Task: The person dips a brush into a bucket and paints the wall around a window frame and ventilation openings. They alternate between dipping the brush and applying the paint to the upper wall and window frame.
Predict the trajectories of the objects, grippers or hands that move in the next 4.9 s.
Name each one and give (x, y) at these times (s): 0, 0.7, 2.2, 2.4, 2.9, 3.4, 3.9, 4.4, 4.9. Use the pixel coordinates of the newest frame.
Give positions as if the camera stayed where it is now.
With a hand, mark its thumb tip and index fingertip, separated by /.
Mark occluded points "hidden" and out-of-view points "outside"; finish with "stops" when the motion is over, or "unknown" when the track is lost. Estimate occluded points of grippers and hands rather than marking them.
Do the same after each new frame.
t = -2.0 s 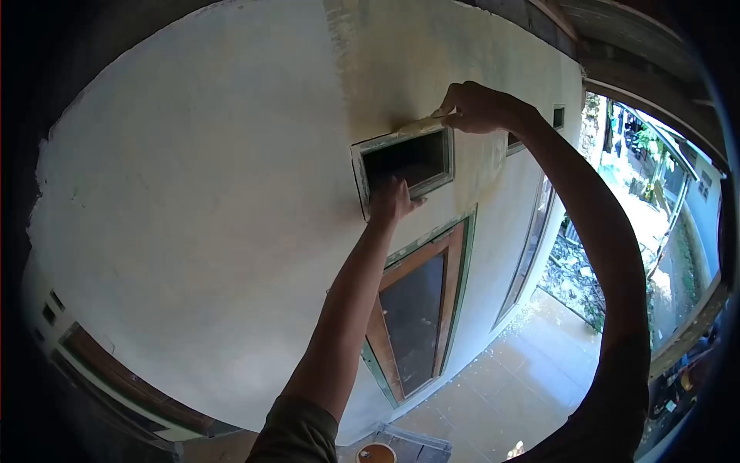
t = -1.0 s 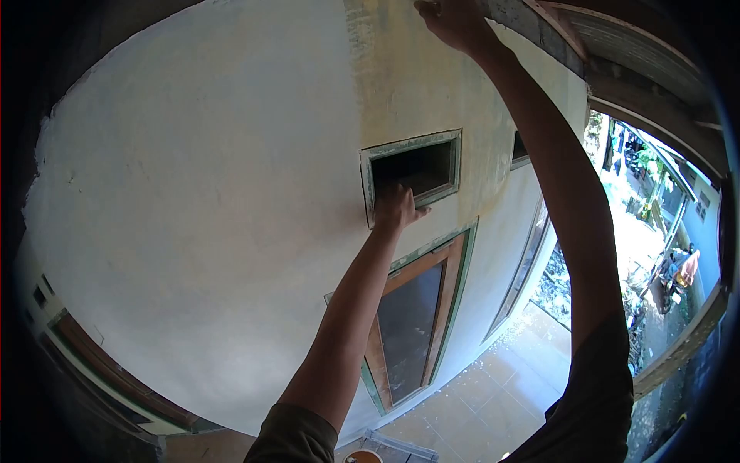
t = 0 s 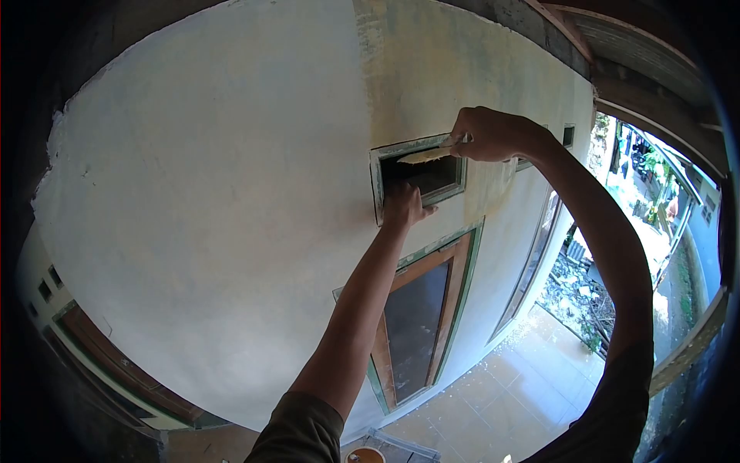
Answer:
wide paint brush: (430, 154) (406, 82) (427, 155) (436, 142) (420, 77) (417, 78) (413, 79) (500, 238) (450, 383)
left hand: (436, 212)/(407, 196) (438, 210)/(407, 193) (437, 213)/(408, 196) (437, 211)/(407, 195) (439, 211)/(408, 195) (437, 211)/(408, 198) (437, 211)/(406, 195) (433, 212)/(409, 193) (408, 314)/(407, 298)
right hand: (461, 155)/(463, 148) (433, 75)/(434, 69) (448, 163)/(453, 153) (464, 146)/(461, 136) (443, 63)/(445, 62) outside (428, 107)/(429, 99) (516, 262)/(517, 248) (460, 393)/(461, 400)

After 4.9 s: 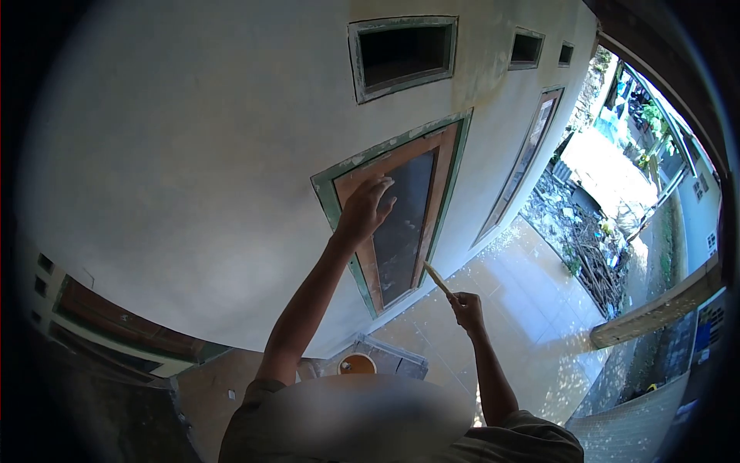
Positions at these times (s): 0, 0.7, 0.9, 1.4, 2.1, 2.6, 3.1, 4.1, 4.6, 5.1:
wide paint brush: (438, 281) (371, 354) (368, 364) (374, 369) (380, 366) (374, 364) (360, 369) (350, 310) stops
small orange paint bucket: (357, 366) (357, 366) (357, 366) (357, 366) (355, 368) (351, 373) (345, 371) (335, 323) (339, 321) (341, 322)
left hand: (392, 200)/(391, 182) (322, 368)/(323, 376) (333, 379)/(332, 384) (350, 384)/(343, 388) (350, 370)/(352, 370) (349, 373)/(352, 372) (340, 370)/(345, 369) (318, 321)/(330, 310) (319, 317)/(333, 304) (322, 318)/(335, 305)
right hand: (448, 294)/(450, 301) (376, 360)/(384, 359) (375, 372)/(385, 369) (376, 377)/(387, 372) (384, 374)/(395, 367) (383, 372)/(387, 365) (368, 369)/(370, 370) (349, 307)/(358, 306) stops

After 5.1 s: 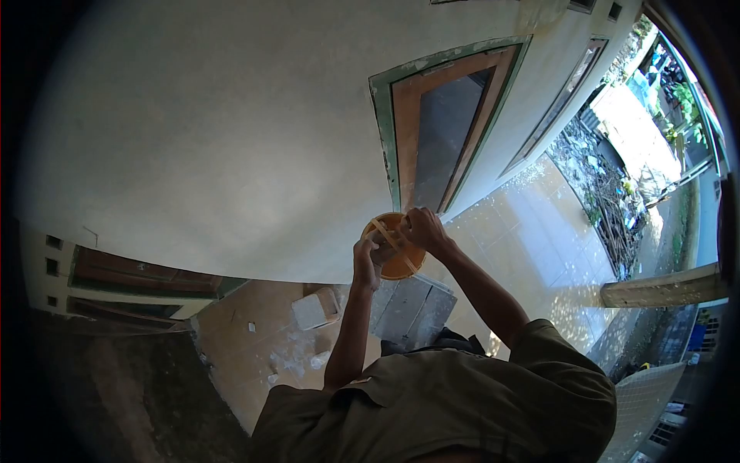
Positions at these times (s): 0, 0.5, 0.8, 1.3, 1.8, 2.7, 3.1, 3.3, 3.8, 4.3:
wide paint brush: (402, 230) (415, 257) (419, 280) (421, 296) (415, 297) (407, 288) stops
small orange paint bucket: (392, 245) (393, 261) (400, 280) (407, 295) (405, 293) (396, 287) stops
left hand: (373, 242)/(385, 226) (393, 261)/(392, 251) (401, 281)/(399, 271) (412, 298)/(409, 291) (408, 302)/(404, 293) (384, 300)/(380, 303) (380, 297)/(377, 299) (381, 300)/(376, 302) stops
right hand: (402, 225)/(411, 224) (430, 256)/(434, 262) (430, 285)/(434, 286) (435, 303)/(439, 303) (428, 305)/(431, 304) (419, 300)/(419, 297) (421, 303)/(418, 297) (421, 305)/(418, 298) (422, 307)/(419, 301) (422, 307)/(423, 304)

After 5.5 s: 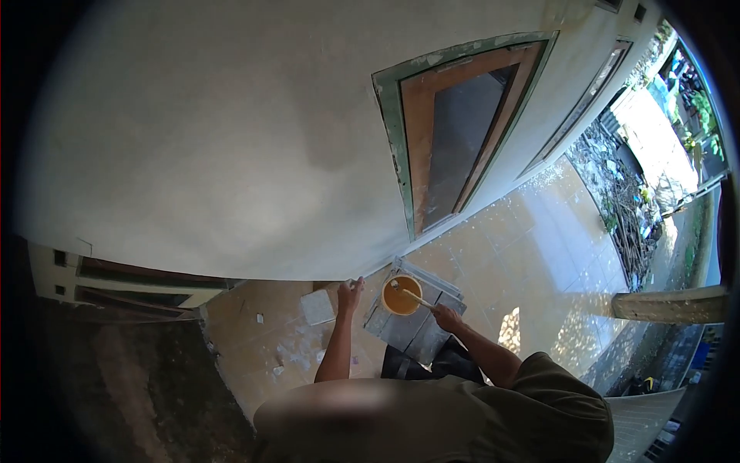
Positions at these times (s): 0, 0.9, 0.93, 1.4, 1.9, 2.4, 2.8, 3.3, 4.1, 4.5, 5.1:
wide paint brush: (417, 299) (581, 46) (579, 43) (549, 24) (548, 17) (544, 17) (538, 17) (546, 39) (539, 43) (553, 52) (557, 15)
left hand: (362, 279)/(358, 284) outside outside outside outside outside outside outside outside outside outside
right hand: (432, 313)/(433, 310) (592, 88)/(590, 84) (590, 83)/(588, 79) (560, 56)/(561, 49) (559, 51)/(559, 42) (553, 46)/(554, 39) (547, 48)/(548, 41) (555, 71)/(555, 62) (553, 70)/(550, 68) (569, 71)/(574, 77) (569, 28)/(576, 36)

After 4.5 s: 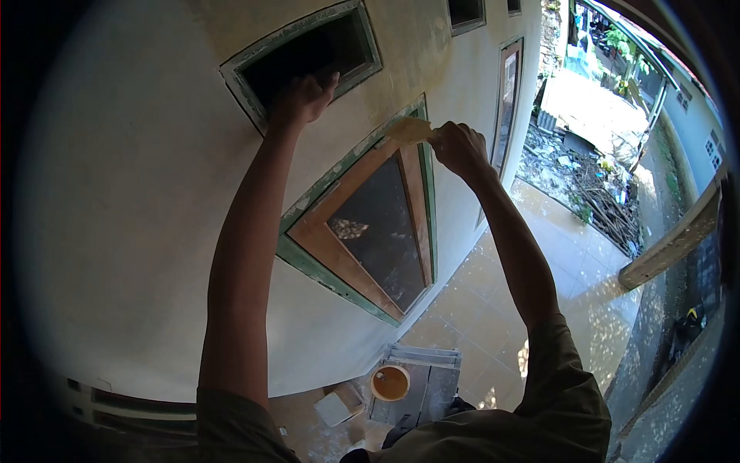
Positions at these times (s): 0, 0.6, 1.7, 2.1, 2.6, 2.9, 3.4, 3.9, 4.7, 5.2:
wide paint brush: (410, 131) (395, 93) (410, 116) (404, 73) (406, 47) (427, 89) (406, 15) (396, 28) (406, 24) (418, 114)
right hand: (431, 141)/(441, 142) (410, 100)/(422, 101) (429, 120)/(440, 115) (423, 83)/(433, 84) (427, 66)/(425, 64) (447, 100)/(452, 100) (424, 49)/(425, 38) (414, 57)/(413, 47) (425, 55)/(421, 42) (441, 126)/(439, 124)

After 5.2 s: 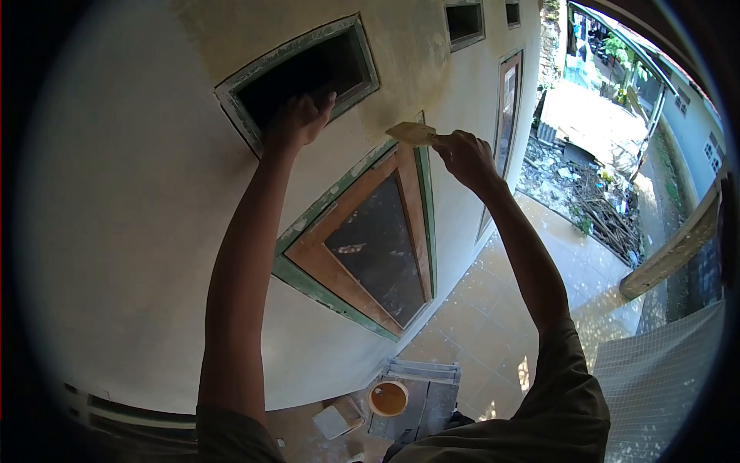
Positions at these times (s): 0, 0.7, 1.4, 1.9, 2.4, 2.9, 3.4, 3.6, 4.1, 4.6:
wide paint brush: (415, 134) (386, 146) (386, 106) (367, 128) (373, 147) (370, 147) (387, 164) (381, 162) (372, 153) (371, 153)
left hand: (332, 94)/(305, 106) (333, 96)/(307, 110) (318, 99)/(308, 110) stops
right hand: (438, 147)/(437, 144) (413, 155)/(413, 156) (412, 127)/(409, 119) (389, 161)/(384, 147) (399, 174)/(392, 163) (394, 172)/(387, 163) (416, 179)/(416, 176) (412, 177)/(410, 174) (390, 170)/(389, 164) (390, 175)/(386, 168)

